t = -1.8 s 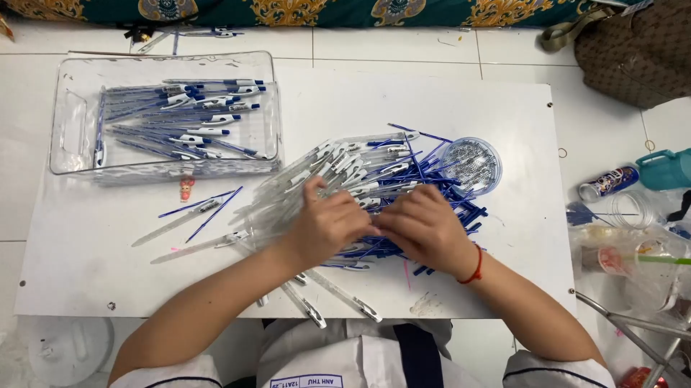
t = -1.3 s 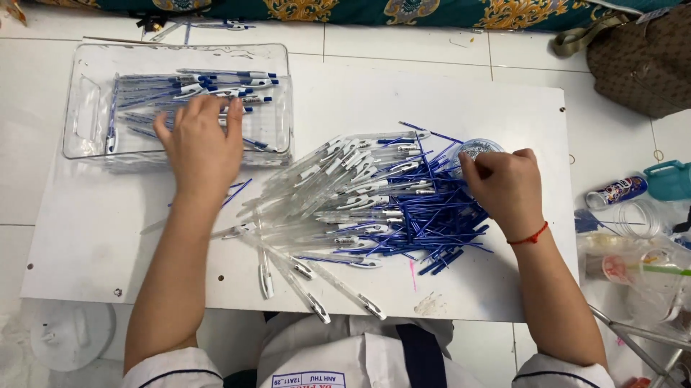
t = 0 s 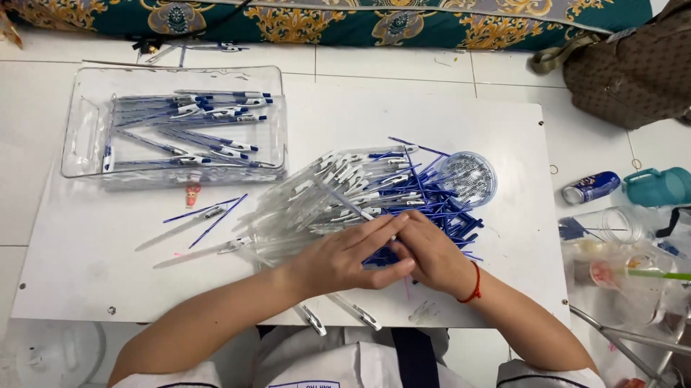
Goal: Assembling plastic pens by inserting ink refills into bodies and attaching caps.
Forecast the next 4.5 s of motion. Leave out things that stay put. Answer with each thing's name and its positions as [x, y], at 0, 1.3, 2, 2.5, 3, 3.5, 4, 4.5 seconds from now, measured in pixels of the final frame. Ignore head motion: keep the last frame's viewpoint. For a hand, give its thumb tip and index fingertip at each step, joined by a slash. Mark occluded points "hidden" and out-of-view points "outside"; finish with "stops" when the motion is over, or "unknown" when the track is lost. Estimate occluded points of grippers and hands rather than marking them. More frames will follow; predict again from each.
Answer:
clear pen with white clip: [351, 207] [387, 210] [385, 197] [367, 168] [366, 202] [356, 222] [363, 214] [369, 206]
left hand: [395, 244]/[419, 261] [355, 220]/[364, 205] [347, 202]/[356, 192] [327, 179]/[337, 165] [347, 194]/[359, 191] [338, 203]/[360, 207] [300, 188]/[315, 174] [350, 200]/[342, 199]
right hand: [390, 241]/[387, 239] [436, 206]/[442, 239] [425, 194]/[421, 194] [426, 192]/[436, 217] [409, 206]/[395, 201] [379, 244]/[363, 233] [443, 181]/[429, 176] [415, 207]/[407, 206]

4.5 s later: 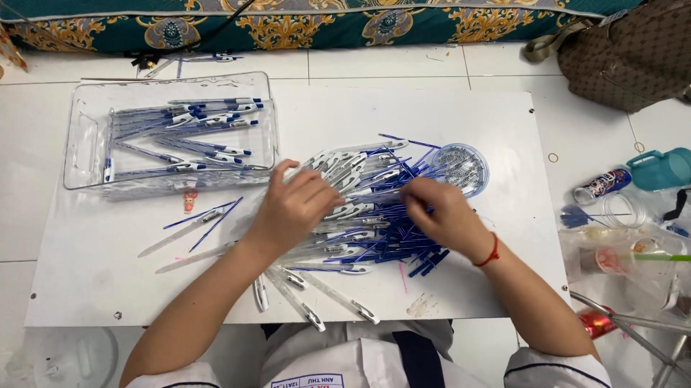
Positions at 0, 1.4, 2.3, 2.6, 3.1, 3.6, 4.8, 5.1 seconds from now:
clear pen with white clip: [362, 200] [221, 168] hidden hidden hidden hidden hidden hidden
clear pen with white clip: hidden hidden [374, 203] [369, 201] [368, 199] [371, 203] [361, 207] [356, 192]
left hand: [342, 196]/[335, 196] [241, 172]/[244, 167] [363, 211]/[366, 195] [363, 211]/[363, 203] [360, 205]/[363, 197] [366, 213]/[368, 204] [353, 215]/[358, 204] [338, 195]/[348, 193]
right hand: [407, 200]/[400, 199] [431, 173]/[438, 149] [401, 204]/[398, 204] [404, 191]/[414, 217] [410, 179]/[406, 191] [409, 186]/[420, 213] [400, 211]/[407, 226] [433, 166]/[443, 197]

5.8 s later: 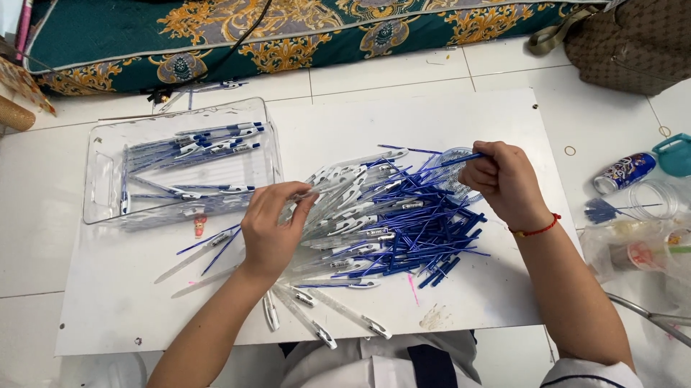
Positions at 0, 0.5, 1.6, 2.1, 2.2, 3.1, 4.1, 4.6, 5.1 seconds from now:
clear pen with white clip: [324, 188] [346, 225] [356, 231] [380, 264] [363, 240] hidden hidden hidden hidden
blue ink refill: [451, 162] [420, 184] hidden hidden hidden hidden hidden hidden hidden
left hand: [314, 194]/[310, 186] [349, 225]/[351, 219] [352, 229]/[356, 221] [374, 247]/[370, 238] [360, 233]/[353, 218] [263, 162]/[252, 190] [268, 161]/[250, 203] [245, 158]/[241, 167] [233, 173]/[233, 166]
right hand: [478, 143]/[500, 171] [437, 169]/[460, 200] [433, 187]/[433, 189] [379, 245]/[378, 247] [405, 214]/[400, 211] [448, 160]/[450, 163] [440, 169]/[442, 171] [439, 171]/[441, 173] [435, 170]/[440, 170]

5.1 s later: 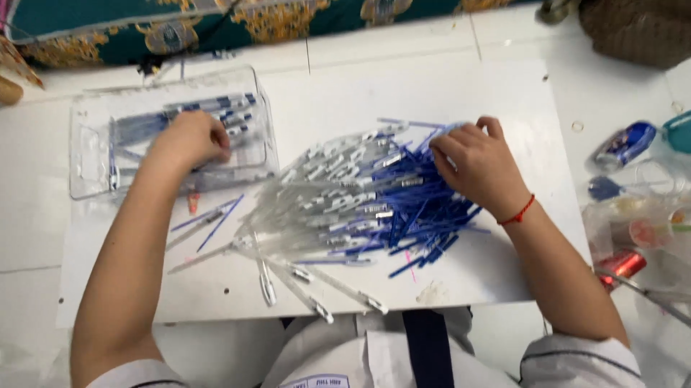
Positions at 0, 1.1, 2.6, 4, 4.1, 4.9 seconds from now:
clear pen with white clip: hidden [363, 200] [354, 201] [325, 189] [329, 199] [369, 233]
left hand: [225, 156]/[225, 149] [343, 211]/[353, 195] [332, 200]/[340, 194] [339, 210]/[327, 178] [357, 218]/[357, 190] [369, 242]/[375, 239]
right hand: [432, 149]/[438, 148] [399, 196]/[405, 205] [393, 200]/[406, 215] [439, 177]/[443, 200] [415, 197]/[417, 216] [373, 233]/[372, 224]

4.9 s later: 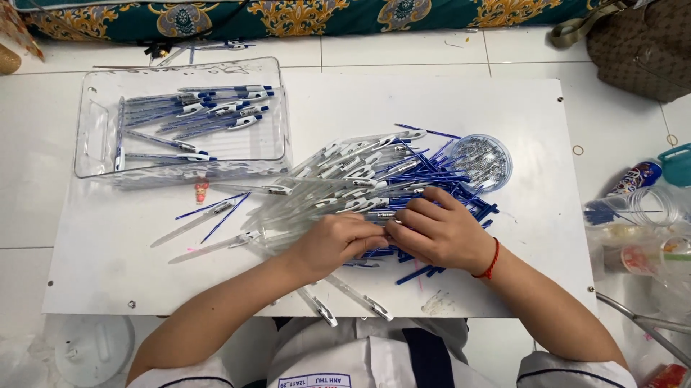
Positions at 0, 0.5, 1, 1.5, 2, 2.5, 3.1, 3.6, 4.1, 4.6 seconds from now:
clear pen with white clip: [383, 232] [298, 174] [223, 123] hidden hidden hidden hidden hidden hidden hidden
clear pen with white clip: hidden hidden hidden [206, 108] [384, 247] [401, 192] [406, 219] [398, 198] [392, 192] [394, 199]
left hand: [383, 241]/[388, 238] [292, 147]/[293, 145] [244, 113]/[233, 161] [243, 141]/[210, 126] [392, 273]/[399, 289] [362, 204]/[359, 202] [362, 215]/[352, 232] [362, 211]/[358, 206] [350, 197]/[340, 215] [359, 205]/[348, 212]
right hand: [388, 233]/[387, 223] [482, 139]/[481, 148] [467, 148]/[472, 149] [460, 150]/[458, 151] [400, 255]/[375, 227] [450, 188]/[428, 176] [441, 230]/[449, 213] [446, 175]/[460, 220] [434, 184]/[433, 185] [436, 186]/[451, 221]

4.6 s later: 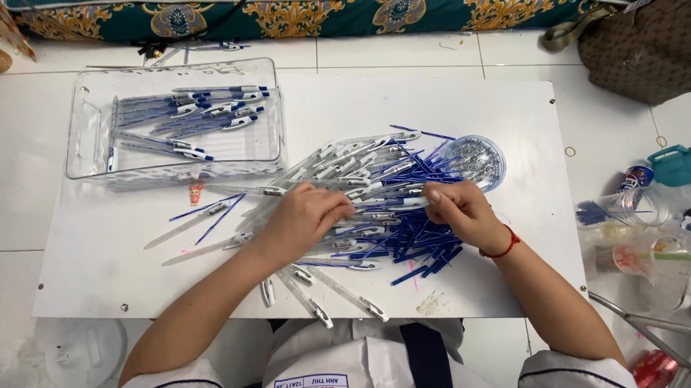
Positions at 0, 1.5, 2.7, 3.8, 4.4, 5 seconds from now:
clear pen with white clip: [389, 204] [382, 187] [377, 189] [318, 139] [384, 202] [390, 217]
blue ink refill: hidden [429, 170] [415, 162] [471, 148] [463, 159] hidden
left hand: [355, 210]/[343, 217] [349, 200]/[347, 191] [342, 189]/[345, 186] [287, 158]/[292, 157] [355, 212]/[354, 210] [362, 218]/[358, 211]
right hand: [430, 191]/[445, 225] [443, 160]/[443, 192] [435, 169]/[447, 209] [524, 121]/[531, 168] [484, 143]/[486, 178] [438, 177]/[427, 179]

